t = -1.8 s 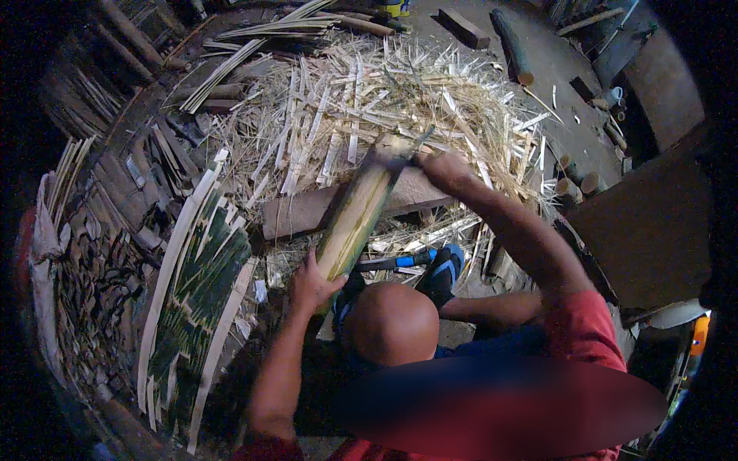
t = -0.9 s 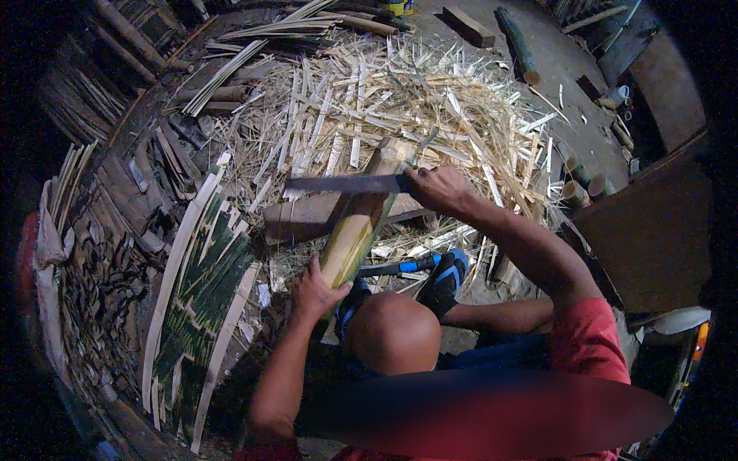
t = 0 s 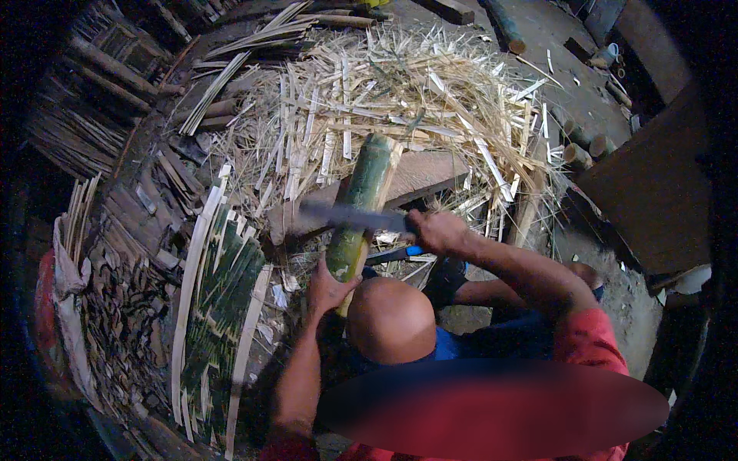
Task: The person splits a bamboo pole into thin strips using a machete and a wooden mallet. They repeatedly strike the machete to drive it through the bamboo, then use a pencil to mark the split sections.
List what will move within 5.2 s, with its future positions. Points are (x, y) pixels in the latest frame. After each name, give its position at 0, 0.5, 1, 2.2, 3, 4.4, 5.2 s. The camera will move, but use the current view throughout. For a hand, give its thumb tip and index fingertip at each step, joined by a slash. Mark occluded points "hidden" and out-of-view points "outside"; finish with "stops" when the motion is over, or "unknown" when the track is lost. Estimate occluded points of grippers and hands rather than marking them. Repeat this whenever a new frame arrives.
green bamboo pole: (353, 230) (352, 228) (348, 226) (351, 224) (358, 226) (356, 231) (338, 229)
broad machete with blue handle: (371, 219) (411, 140) (382, 162) (387, 165) (389, 194) (427, 142) (360, 184)
left hand: (358, 280)/(320, 252) (356, 278)/(319, 250) (349, 276)/(316, 250) (354, 275)/(317, 252) (364, 276)/(324, 250) (357, 273)/(333, 244) (344, 270)/(312, 246)
right hand: (410, 234)/(422, 218) (435, 161)/(445, 160) (413, 194)/(426, 186) (415, 191)/(429, 184) (430, 200)/(439, 189) (454, 180)/(462, 169) (402, 192)/(412, 183)

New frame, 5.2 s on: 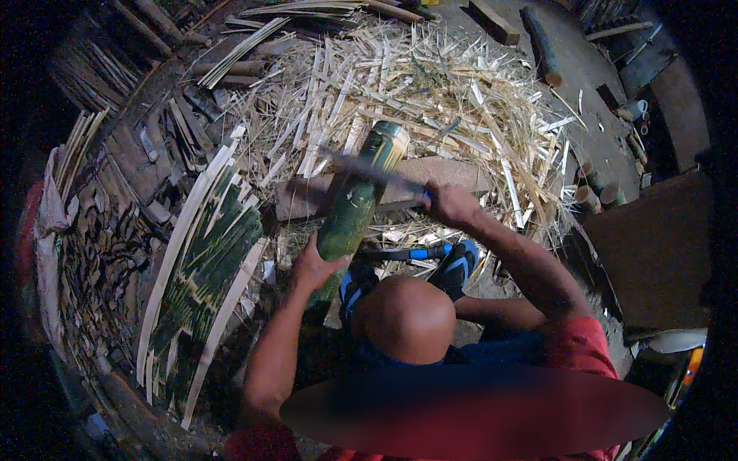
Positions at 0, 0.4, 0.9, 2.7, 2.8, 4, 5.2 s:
green bamboo pole: (348, 217) (348, 215) (347, 217) (356, 219) (356, 218) (350, 232) (346, 227)
broad machete with blue handle: (383, 176) (378, 205) (405, 173) (406, 158) (398, 172) (409, 155) (375, 220)
left hand: (346, 260)/(316, 229) (344, 260)/(313, 230) (341, 258)/(310, 231) (357, 263)/(319, 233) (357, 263)/(319, 233) (337, 283)/(319, 249) (346, 263)/(309, 231)
right hand: (424, 195)/(434, 188) (425, 203)/(433, 191) (422, 195)/(436, 184) (438, 192)/(447, 181) (439, 195)/(447, 183) (438, 180)/(456, 178) (426, 202)/(438, 196)

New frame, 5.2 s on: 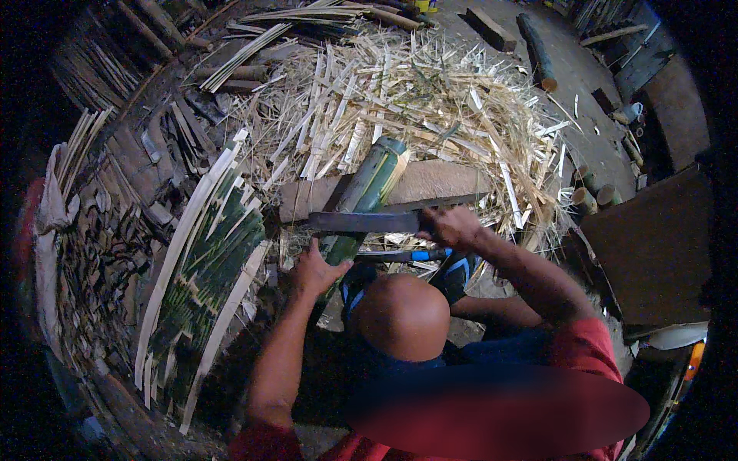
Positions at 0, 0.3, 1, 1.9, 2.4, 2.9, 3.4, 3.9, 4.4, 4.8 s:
broad machete with blue handle: (378, 221) (412, 168) (413, 157) (390, 202) (432, 165) (394, 214) (411, 166) (412, 166) (383, 224) (419, 180)
right hand: (428, 204)/(440, 198) (436, 197)/(447, 194) (431, 192)/(441, 189) (420, 203)/(432, 193) (431, 186)/(441, 188) (433, 214)/(439, 206) (430, 206)/(444, 197) (438, 197)/(446, 191) (435, 221)/(441, 208) (449, 188)/(458, 183)

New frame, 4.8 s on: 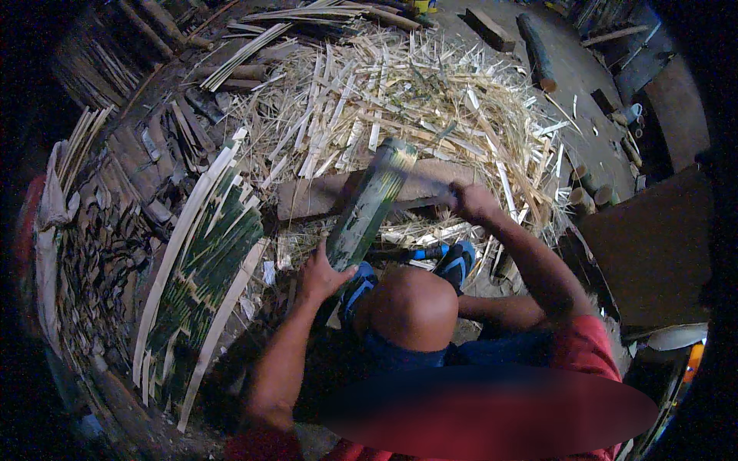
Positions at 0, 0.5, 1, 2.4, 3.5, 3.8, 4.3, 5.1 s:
broad machete with blue handle: (415, 179) (408, 174) (373, 204) (380, 200) (385, 210) (393, 200) (423, 164) (425, 133)
left hand: (353, 269)/(319, 234) (343, 271)/(320, 241) (343, 269)/(313, 239) (337, 267)/(311, 239) (355, 273)/(318, 240) (356, 271)/(319, 236) (346, 270)/(327, 241) (347, 269)/(316, 240)
right hand: (446, 187)/(455, 182) (440, 206)/(451, 197) (417, 214)/(422, 199) (427, 200)/(436, 189) (433, 212)/(437, 202) (435, 208)/(442, 193) (450, 200)/(462, 193) (434, 169)/(444, 169)

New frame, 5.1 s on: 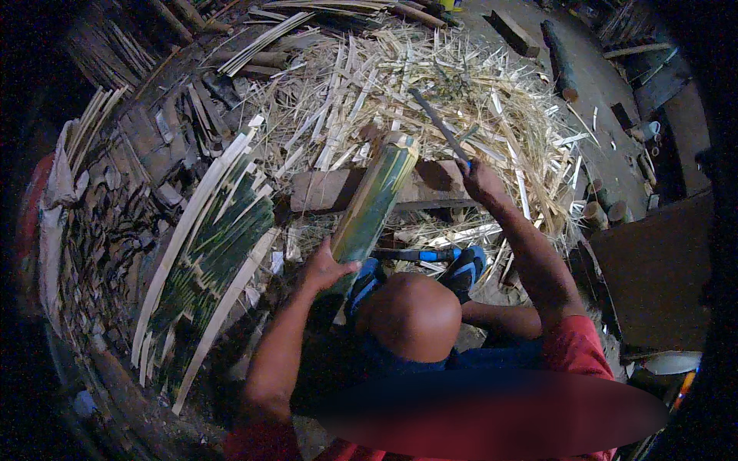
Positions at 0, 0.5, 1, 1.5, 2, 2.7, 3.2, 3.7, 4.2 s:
green bamboo pole: (360, 224) (357, 222) (358, 220) (356, 220) (362, 223) (366, 224) (371, 222) stops
broad machete with blue handle: (446, 134) (395, 205) (421, 145) (394, 199) (401, 204) (420, 162) (397, 196) (455, 136) (406, 195)
left hand: (357, 267)/(328, 235) (354, 263)/(328, 237) (352, 263)/(325, 235) (349, 262)/(329, 233) (360, 267)/(330, 235) (368, 266)/(332, 234) (373, 266)/(337, 234) (376, 265)/(338, 232) (378, 264)/(341, 229)
right hand: (454, 172)/(463, 172) (440, 199)/(450, 191) (440, 185)/(452, 180) (438, 195)/(448, 188) (433, 209)/(445, 197) (445, 206)/(454, 192) (442, 209)/(449, 199) (460, 179)/(469, 178) (451, 193)/(462, 184)

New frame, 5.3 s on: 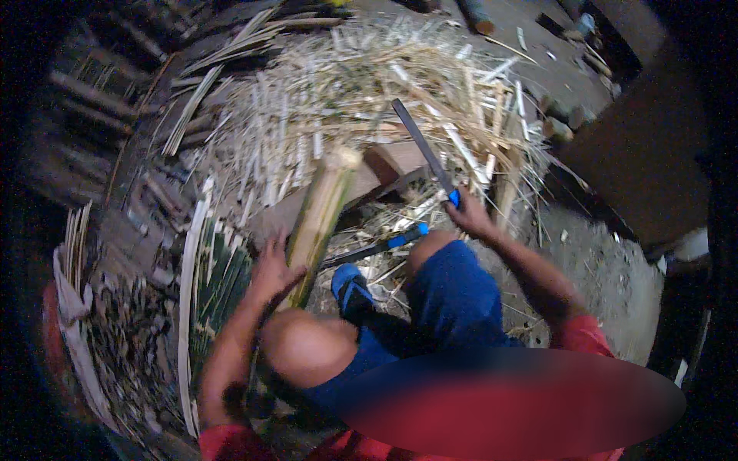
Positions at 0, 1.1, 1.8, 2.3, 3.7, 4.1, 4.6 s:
green bamboo pole: (308, 242) (305, 263) stops
broad machete with blue handle: (429, 156) (466, 183) stops
narrow machete with blue and black handle: (376, 248) (403, 240) (323, 196) (252, 175) (289, 173) (279, 172) (268, 152)
wooden club mallet: (507, 173) (521, 166) (524, 105) (421, 150) (406, 199) (441, 135) (364, 163)
left hand: (303, 266)/(283, 226) (395, 244)/(400, 228) (328, 159)/(293, 144) (167, 106)/(184, 116) (250, 169)/(257, 162) (234, 179)/(245, 178) (251, 119)/(262, 133)
right hand: (444, 203)/(456, 197) (498, 202)/(498, 206) (469, 106)/(437, 104) (410, 191)/(409, 177) (427, 243)/(432, 208) (455, 180)/(462, 155) (398, 142)/(397, 116)

